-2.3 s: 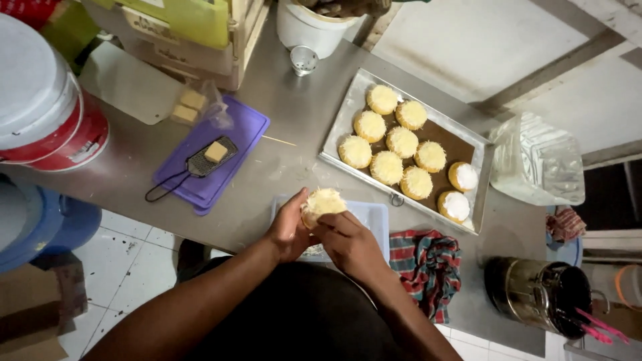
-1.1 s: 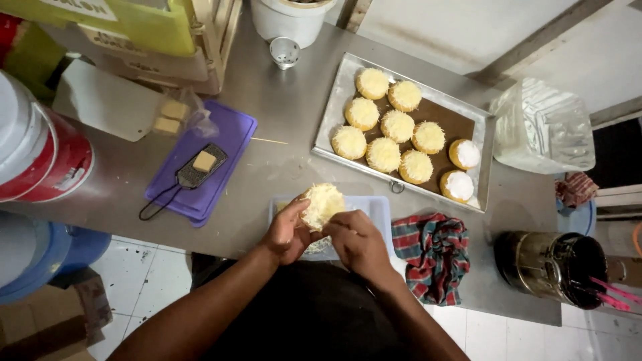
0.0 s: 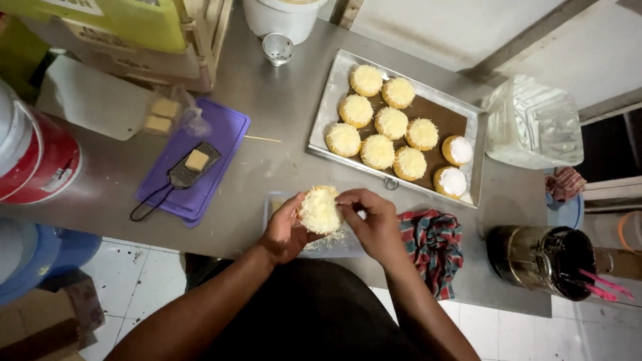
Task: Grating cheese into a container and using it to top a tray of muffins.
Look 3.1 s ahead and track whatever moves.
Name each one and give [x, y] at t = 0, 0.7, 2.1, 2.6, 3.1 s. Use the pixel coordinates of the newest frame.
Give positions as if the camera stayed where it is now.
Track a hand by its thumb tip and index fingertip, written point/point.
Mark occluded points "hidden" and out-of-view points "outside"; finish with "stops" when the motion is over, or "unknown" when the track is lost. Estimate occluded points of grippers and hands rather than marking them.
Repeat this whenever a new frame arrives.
cheese-topped muffin: [320, 210] [320, 212] [316, 195] [341, 188] [351, 192]
left hand: [301, 191]/[322, 196] [301, 194]/[321, 198] [281, 173]/[315, 179] [295, 164]/[343, 175] [305, 167]/[349, 178]
right hand: [339, 208]/[340, 200] [357, 226]/[354, 221] [367, 218]/[363, 211] [360, 218]/[393, 176] [343, 221]/[385, 167]

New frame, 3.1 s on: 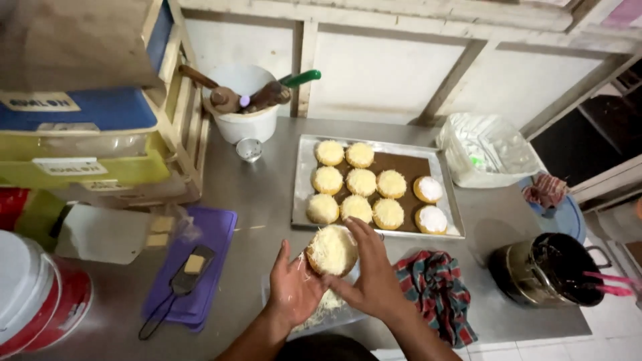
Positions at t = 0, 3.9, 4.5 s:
cheese-topped muffin: [331, 251] [387, 159] [387, 159]
frosted muffin: [428, 190] hidden [415, 228]
clear plastic container of grated cheese: [319, 299] [319, 299] [318, 284]
left hand: [285, 240]/[329, 239] outside [268, 290]/[258, 277]
right hand: [324, 278]/[347, 222] [408, 194]/[418, 169] [429, 219]/[402, 220]

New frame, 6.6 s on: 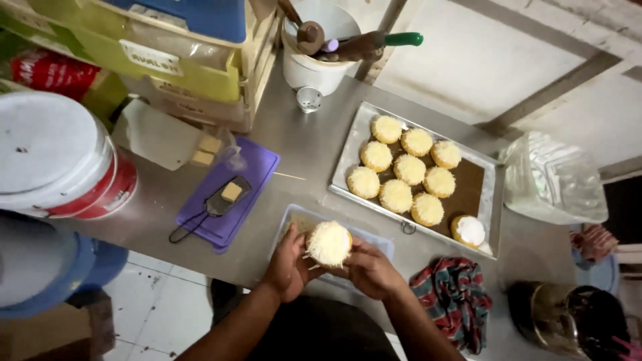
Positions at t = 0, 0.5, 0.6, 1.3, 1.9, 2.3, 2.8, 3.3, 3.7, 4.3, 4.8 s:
frosted muffin: [329, 244] [264, 228] [260, 230] [306, 237] [319, 242] [327, 248] [326, 243] [326, 236] [323, 234] [327, 239] [334, 248]
left hand: [293, 226]/[322, 228] [219, 225]/[250, 218] [214, 229]/[244, 220] [277, 222]/[298, 221] [312, 227]/[314, 226] [328, 247]/[323, 230] [314, 230]/[319, 228] [306, 218]/[322, 219] [305, 220]/[320, 220] [309, 223]/[325, 224] [314, 228]/[330, 229]
right hand: [344, 259]/[332, 233] [313, 267]/[288, 239] [308, 268]/[282, 248] [359, 258]/[351, 249] [350, 256]/[347, 238] [340, 246]/[331, 235] [346, 248]/[339, 244] [336, 245]/[333, 230] [326, 252]/[323, 253] [332, 251]/[329, 247] [341, 228]/[337, 224]

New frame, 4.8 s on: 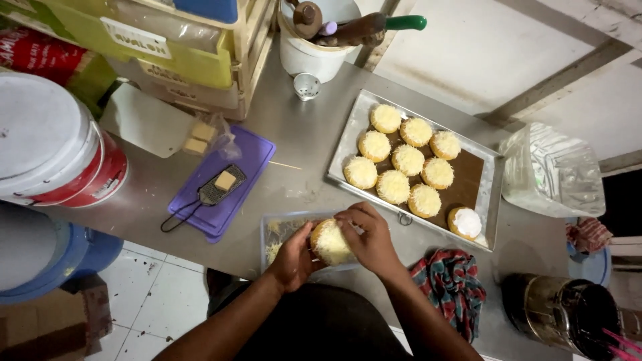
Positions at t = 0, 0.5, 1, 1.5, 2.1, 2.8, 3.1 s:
frosted muffin: [331, 241] [327, 238] [320, 229] [319, 227] [320, 226] stops
left hand: [311, 220]/[327, 222] [308, 217]/[326, 220] [303, 214]/[317, 214] [305, 210]/[319, 212] stops
right hand: [339, 221]/[335, 218] [334, 255]/[332, 220] [349, 256]/[352, 222] [338, 255]/[334, 227] [359, 235]/[356, 220] [351, 244]/[347, 218] [347, 247]/[343, 226]

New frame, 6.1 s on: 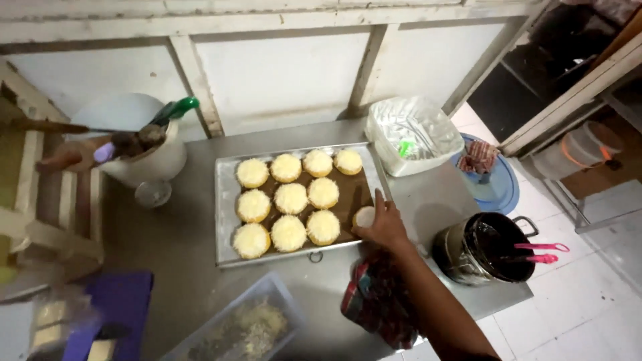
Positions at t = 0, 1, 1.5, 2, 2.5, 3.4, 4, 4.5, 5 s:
frosted muffin: [364, 218] [364, 218] [364, 218] [364, 218] [368, 223] [335, 241] outside outside [260, 321]
clear plastic container of grated cheese: [236, 329] [263, 319] [263, 305] [239, 333] [239, 341] stops
right hand: [353, 229]/[379, 189] [309, 294]/[307, 283] [314, 283]/[324, 278] [288, 315]/[295, 309] [348, 245]/[359, 225] [324, 261]/[318, 236] [212, 346]/[199, 347] outside [259, 343]/[257, 338]

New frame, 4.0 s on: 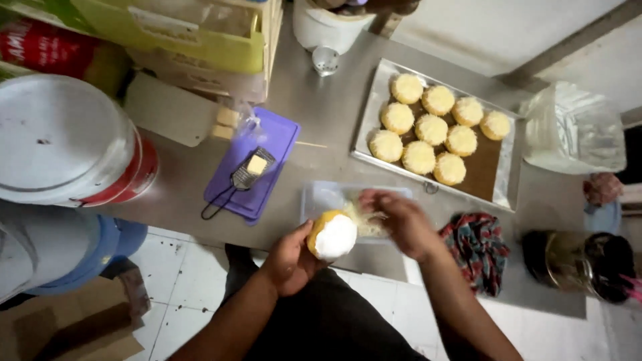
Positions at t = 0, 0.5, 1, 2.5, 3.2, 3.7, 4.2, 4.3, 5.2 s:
frosted muffin: [332, 236] [345, 261] [374, 210] [376, 220] [345, 221] [327, 219] [309, 206] [308, 208] [327, 216]
left hand: [311, 221]/[332, 219] [316, 243]/[329, 247] [289, 230]/[300, 233] [271, 216]/[282, 215] [328, 194]/[354, 206] [302, 194]/[328, 197] [279, 183]/[306, 184] [276, 182]/[303, 183] [307, 193]/[328, 194]
right hand: [382, 203]/[364, 199] [370, 256]/[338, 245] [391, 223]/[391, 218] [379, 225]/[377, 202] [370, 225]/[365, 219] [349, 236]/[376, 194] [336, 231]/[331, 208] [335, 234]/[332, 203] [362, 233]/[352, 222]

